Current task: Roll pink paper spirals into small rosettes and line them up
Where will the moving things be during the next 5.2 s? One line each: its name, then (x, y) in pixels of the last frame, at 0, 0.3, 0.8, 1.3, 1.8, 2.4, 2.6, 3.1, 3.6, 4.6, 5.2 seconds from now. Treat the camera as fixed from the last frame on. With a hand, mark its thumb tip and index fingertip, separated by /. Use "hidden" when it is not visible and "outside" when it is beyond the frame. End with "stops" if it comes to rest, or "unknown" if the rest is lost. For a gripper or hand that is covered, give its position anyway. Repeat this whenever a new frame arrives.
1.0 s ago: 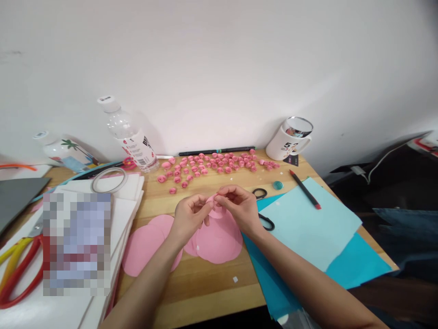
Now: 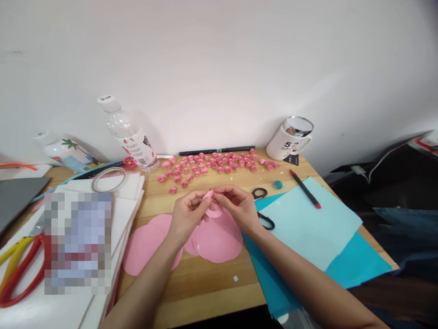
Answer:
left hand: (213, 198)/(212, 198) (214, 200)/(213, 198) (211, 197)/(211, 200) (214, 199)/(214, 199) (213, 201)/(213, 202) (214, 201)/(212, 199) (211, 199)/(209, 198) (206, 196)/(204, 193) (213, 201)/(212, 197) stops
right hand: (218, 196)/(217, 193) (217, 198)/(218, 196) (217, 197)/(217, 192) (216, 199)/(218, 195) (215, 202)/(220, 200) (214, 203)/(214, 205) (212, 204)/(212, 204) (208, 206)/(211, 210) (217, 197)/(218, 198) (216, 202)/(215, 198) (212, 208)/(207, 210)

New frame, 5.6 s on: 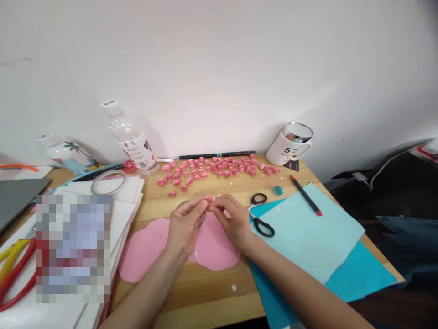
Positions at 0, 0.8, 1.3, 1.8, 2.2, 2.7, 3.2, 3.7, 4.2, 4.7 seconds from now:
left hand: (208, 203)/(207, 199) (207, 201)/(205, 196) (210, 203)/(207, 198) (210, 203)/(208, 199) (212, 208)/(215, 203) (214, 210)/(212, 200) (213, 208)/(210, 201) (213, 207)/(210, 202) (213, 209)/(211, 204) (213, 208)/(210, 199)

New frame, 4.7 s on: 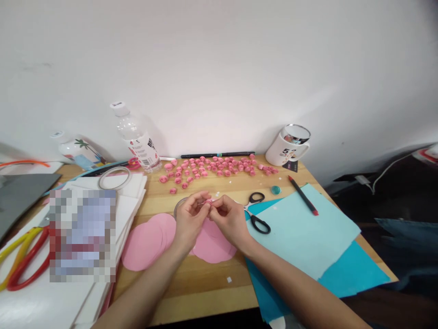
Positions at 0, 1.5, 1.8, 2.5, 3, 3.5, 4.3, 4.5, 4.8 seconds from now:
pink paper spiral rosette: (209, 202) (193, 193) (194, 193) (190, 189) (184, 186) stops
black-handled scissors: (253, 212) (253, 212) (253, 212) (253, 212) (253, 212) (252, 210) (229, 217) (217, 218) (214, 214)
thin roll of tape: (188, 211) (191, 213) (196, 207) (197, 206) (193, 205) stops
left hand: (211, 203)/(208, 195) (195, 194)/(195, 186) (192, 198)/(197, 188) (191, 197)/(195, 189) (184, 194)/(186, 185) stops
right hand: (210, 206)/(212, 210) (202, 221)/(196, 218) (200, 218)/(195, 218) (204, 217)/(199, 212) (254, 200)/(247, 184) (269, 211)/(251, 199) (219, 229)/(222, 207) (206, 228)/(212, 208) (202, 225)/(209, 212)

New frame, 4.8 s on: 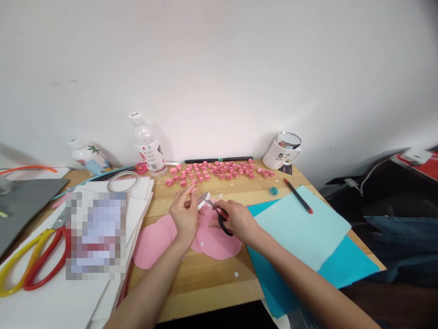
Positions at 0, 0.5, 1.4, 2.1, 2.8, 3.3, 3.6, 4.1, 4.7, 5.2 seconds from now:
pink paper spiral rosette: (194, 186) (194, 185) (210, 198) (215, 198) (217, 199) (219, 204) (219, 205) (216, 199) stops
black-handled scissors: (220, 213) (221, 211) (263, 216) (264, 212) (266, 207) stops
thin roll of tape: (202, 202) (202, 203) (209, 212) stops
left hand: (195, 192)/(195, 185) (195, 192)/(196, 185) (210, 202)/(216, 195) (216, 202)/(217, 195) (220, 201)/(219, 197) (221, 207)/(222, 201) (222, 206)/(222, 204) (217, 200)/(218, 195) (219, 201)/(220, 197) (216, 201)/(216, 196)
right hand: (209, 223)/(214, 211) (212, 219)/(222, 214) (258, 202)/(255, 205) (250, 202)/(251, 207) (221, 196)/(223, 201) (224, 204)/(225, 209) (223, 203)/(225, 207) (220, 198)/(221, 195) stops

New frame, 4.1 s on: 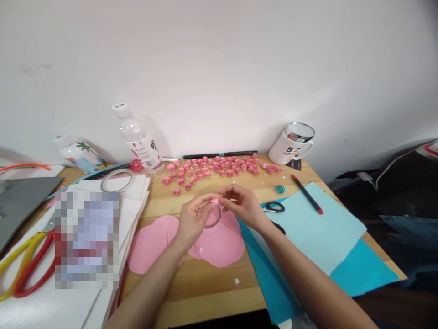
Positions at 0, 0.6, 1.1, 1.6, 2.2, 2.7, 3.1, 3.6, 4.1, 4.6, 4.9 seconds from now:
pink paper spiral rosette: (215, 201) (216, 201) (215, 201) (216, 204) (216, 204) (215, 204) (215, 205) (216, 206) (215, 206) (214, 205) (208, 195)
left hand: (217, 203)/(218, 197) (218, 203)/(220, 198) (215, 204)/(215, 198) (216, 205)/(219, 201) (217, 207)/(219, 202) (216, 206)/(219, 203) (217, 207)/(219, 203) (218, 208)/(220, 204) (217, 208)/(219, 203) (217, 208)/(218, 202) (207, 200)/(208, 193)
right hand: (220, 201)/(221, 196) (220, 201)/(222, 197) (220, 198)/(221, 200) (221, 201)/(221, 206) (220, 201)/(220, 205) (220, 200)/(221, 206) (220, 200)/(221, 207) (221, 202)/(221, 207) (221, 202)/(221, 208) (224, 201)/(224, 206) (228, 220)/(231, 218)

